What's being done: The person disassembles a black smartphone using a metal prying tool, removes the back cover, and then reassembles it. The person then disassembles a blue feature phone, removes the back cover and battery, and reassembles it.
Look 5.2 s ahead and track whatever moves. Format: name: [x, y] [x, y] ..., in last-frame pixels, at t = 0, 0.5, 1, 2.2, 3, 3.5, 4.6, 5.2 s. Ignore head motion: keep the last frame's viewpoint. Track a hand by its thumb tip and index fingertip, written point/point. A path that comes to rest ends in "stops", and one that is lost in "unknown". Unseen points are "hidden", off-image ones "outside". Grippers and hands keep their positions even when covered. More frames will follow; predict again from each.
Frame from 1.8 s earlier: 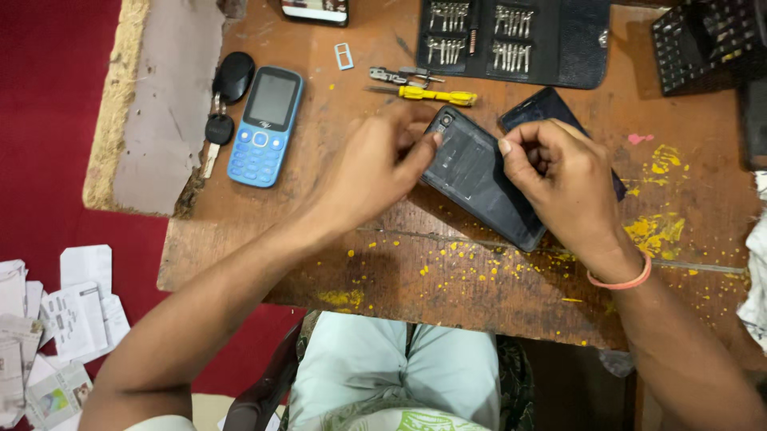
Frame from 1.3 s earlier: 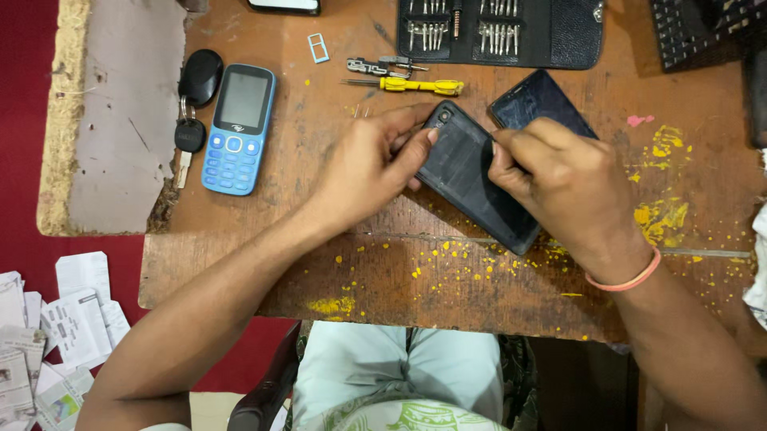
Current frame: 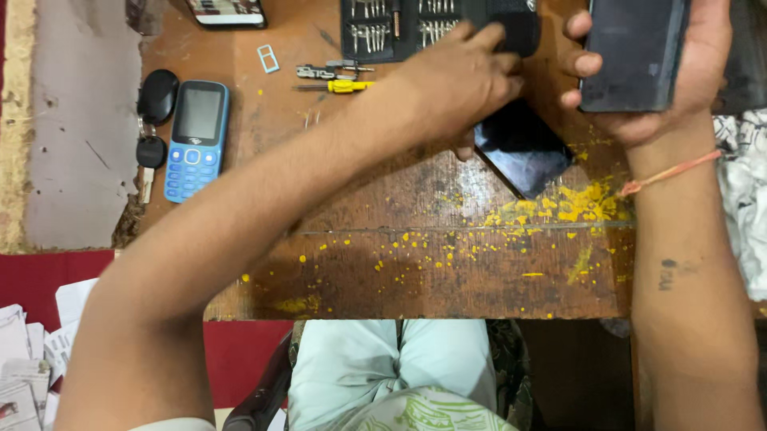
black phone back cover: [633, 50] [589, 46] [481, 71] [445, 119] [432, 149] [435, 160] [429, 169] [433, 174]
black smartphone with cracked screen: [523, 146] [489, 170] [389, 183] [412, 107] [338, 113] [330, 126] [342, 134] [336, 137]
left hand: [467, 138]/[505, 91] [427, 157]/[451, 128] [372, 170]/[363, 134] [409, 84]/[417, 38] [338, 67]/[362, 14] [339, 85]/[363, 44] [346, 111]/[362, 84] [348, 119]/[366, 89]
right hand: outside/[621, 2] outside [545, 9]/[437, 62] [493, 87]/[369, 138] [493, 93]/[390, 149] [462, 123]/[422, 144] [456, 144]/[423, 121] [446, 153]/[420, 113]

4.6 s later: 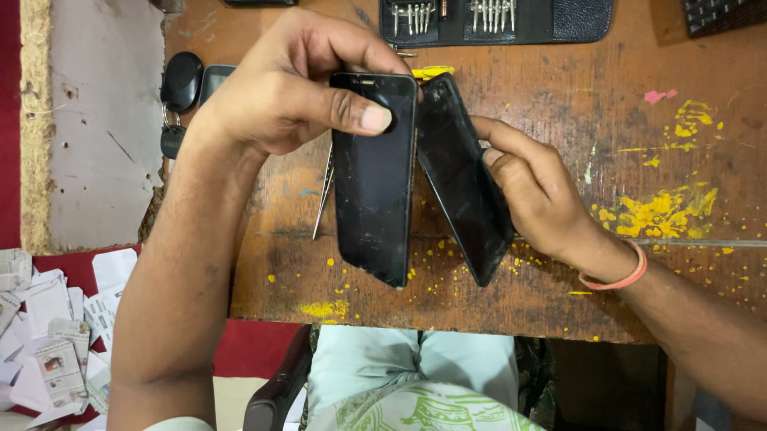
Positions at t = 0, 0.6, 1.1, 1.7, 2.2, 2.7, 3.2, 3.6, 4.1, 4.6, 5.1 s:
black phone back cover: [463, 180] [467, 184] [467, 166] [471, 152] [456, 256] hidden hidden hidden hidden [511, 147] [524, 171]
black smartphone with cracked screen: [374, 177] [375, 181] [359, 164] [333, 149] [435, 147] [441, 158] [441, 159] [440, 161] [455, 155] [512, 170] [524, 176]
left hand: [376, 123]/[396, 90] [378, 133]/[400, 96] [359, 109]/[378, 74] [346, 71]/[366, 11] [447, 82]/[451, 28] [448, 109]/[455, 48] [448, 103]/[453, 45] [412, 96]/[412, 86] [425, 118]/[435, 75] [475, 200]/[480, 147] [467, 187]/[487, 137]
right hand: [497, 155]/[460, 124] [484, 163]/[456, 115] [516, 115]/[433, 155] [530, 114]/[430, 159] [506, 132]/[398, 172] [507, 132]/[398, 177] [470, 179]/[402, 186] [437, 206]/[404, 191] [443, 207]/[411, 179] [463, 218]/[438, 184] [498, 171]/[486, 143]

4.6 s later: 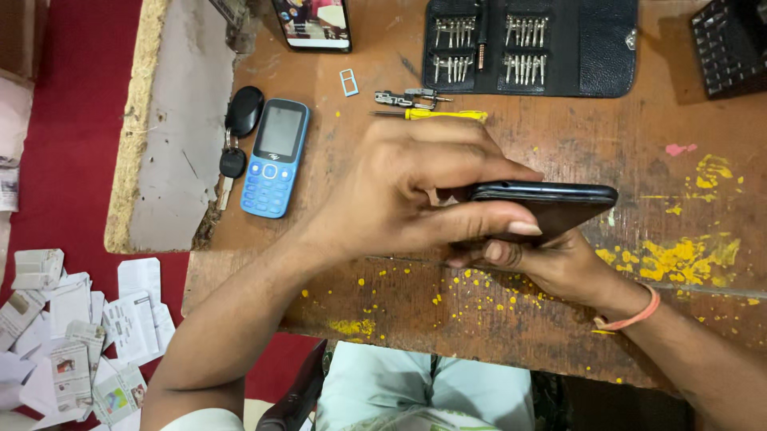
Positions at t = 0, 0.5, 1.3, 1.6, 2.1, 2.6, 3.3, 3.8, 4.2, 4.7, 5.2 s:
black phone back cover: [545, 188] [554, 211] [548, 197] [512, 165] [501, 179] [502, 176] [514, 190] [512, 174] [529, 156] [540, 167] [549, 166]
black smartphone with cracked screen: [545, 208] [554, 216] [547, 202] [512, 169] [501, 183] [501, 179] [514, 192] [512, 177] [529, 163] [539, 170] [548, 170]
left hand: [518, 229]/[525, 185] [509, 218]/[532, 176] [527, 200]/[539, 179] [474, 159]/[475, 138] [483, 187]/[485, 163] [483, 185]/[483, 159] [496, 203]/[501, 174] [503, 201]/[490, 171] [492, 186]/[481, 156] [481, 172]/[480, 159] [487, 172]/[490, 143]
right hand: [492, 249]/[470, 217] [525, 211]/[516, 185] [543, 192]/[521, 150] [515, 184]/[526, 157] [516, 189]/[523, 168] [502, 192]/[518, 169] [552, 181]/[530, 169] [507, 180]/[531, 153] [540, 162]/[559, 120] [564, 174]/[564, 165] [611, 190]/[590, 153]

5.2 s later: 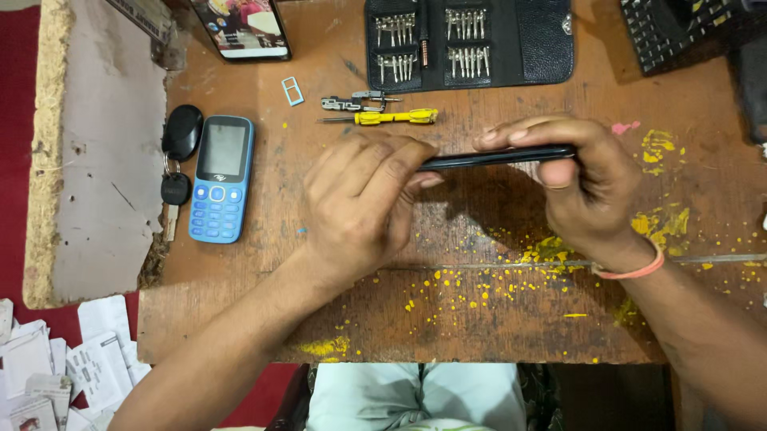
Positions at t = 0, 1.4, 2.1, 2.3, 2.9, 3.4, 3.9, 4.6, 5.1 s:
black phone back cover: [491, 156] [520, 221] [510, 205] [491, 207] [459, 133] [526, 210] [505, 206] [477, 234] [476, 237]
black smartphone with cracked screen: [491, 159] [520, 225] [510, 209] [491, 212] [459, 141] [527, 214] [505, 210] [477, 238] [476, 239]
left hand: [433, 168]/[430, 139] [496, 256]/[485, 187] [494, 223]/[477, 180] [490, 242]/[470, 173] [396, 145]/[383, 118] [462, 234]/[449, 179] [445, 229]/[425, 212] [450, 263]/[419, 228] [443, 249]/[443, 216]
right hand: [552, 174]/[531, 137] [512, 243]/[525, 190] [517, 231]/[512, 177] [495, 201]/[504, 167] [496, 158]/[514, 131] [557, 219]/[564, 186] [533, 216]/[527, 196] [479, 247]/[478, 220] [472, 253]/[479, 221]

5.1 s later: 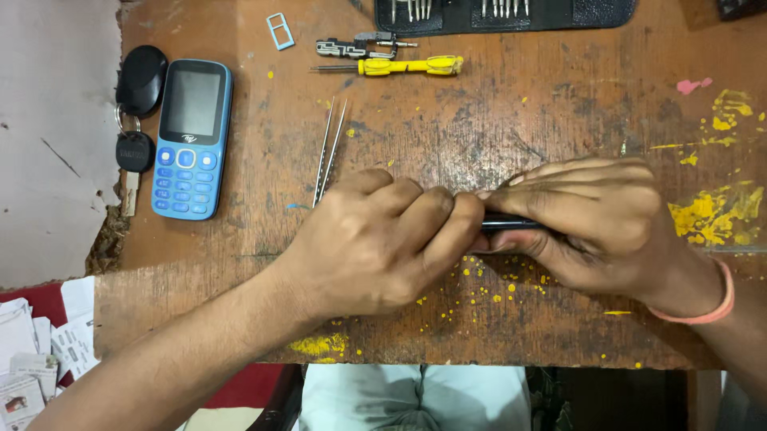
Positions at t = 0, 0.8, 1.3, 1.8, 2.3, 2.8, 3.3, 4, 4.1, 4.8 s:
black phone back cover: [503, 221] [546, 211] [513, 185] [502, 215] [497, 223] [497, 261] stops
black smartphone with cracked screen: [503, 224] [547, 215] [517, 202] [515, 223] [508, 227] [523, 260] stops
light blue SIM tray: [280, 31] [280, 31] [280, 31] [334, 73] [406, 131] [510, 213] [500, 202] stops
left hand: [464, 235]/[467, 195] [477, 234]/[478, 198] [463, 243]/[459, 208] [242, 40]/[245, 37] [280, 52]/[271, 30] [467, 229]/[489, 179] [455, 224]/[499, 182] [455, 222]/[491, 179] [450, 226]/[487, 187] [450, 223]/[493, 183]
right hand: [495, 240]/[504, 203] [550, 237]/[524, 200] [548, 187]/[542, 165] [543, 167]/[532, 147] [557, 179]/[529, 140] [554, 201]/[512, 152] [549, 206]/[509, 161] [548, 198]/[511, 152] [550, 197]/[513, 151] [552, 202]/[508, 158]

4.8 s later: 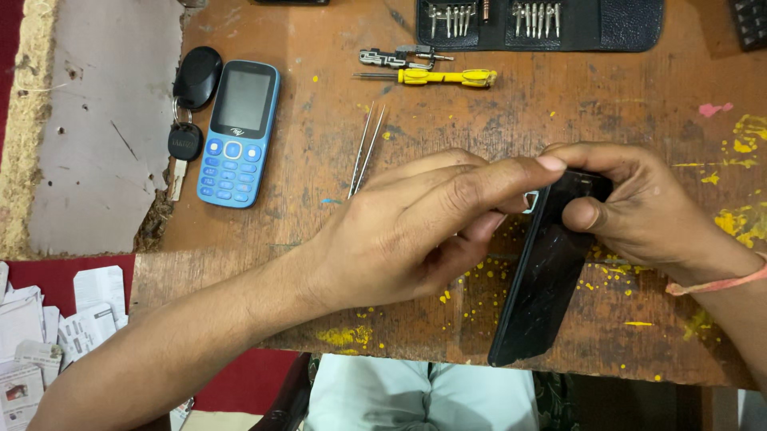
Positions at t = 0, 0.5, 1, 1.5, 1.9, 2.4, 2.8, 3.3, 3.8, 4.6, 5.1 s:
black phone back cover: [520, 266] [515, 265] [510, 268] [504, 264] [503, 262] [498, 256] [505, 242] [533, 271] [535, 269] [534, 274] [529, 271]
black smartphone with cracked screen: [546, 268] [544, 267] [540, 271] [537, 267] [537, 265] [529, 256] [531, 252] [537, 271] [538, 269] [538, 274] [533, 272]
light blue SIM tray: [530, 202] [524, 199] [513, 204] [507, 201] [511, 198] [528, 185] [534, 181] [572, 195] [573, 194] [567, 205] [560, 203]
left hand: [485, 216]/[536, 169] [494, 218]/[527, 160] [495, 213]/[513, 114] [488, 213]/[512, 109] [489, 206]/[502, 182] [514, 222]/[525, 179] [526, 255]/[528, 169] [546, 313]/[564, 202] [548, 312]/[578, 201] [547, 314]/[552, 203] [536, 311]/[543, 218]
right hand: [577, 213]/[533, 173] [570, 212]/[532, 171] [562, 218]/[528, 183] [545, 219]/[522, 183] [543, 215]/[524, 180] [556, 200]/[536, 168] [570, 198]/[545, 167] [592, 213]/[558, 189] [594, 213]/[556, 189] [585, 219]/[551, 191] [586, 218]/[548, 192]

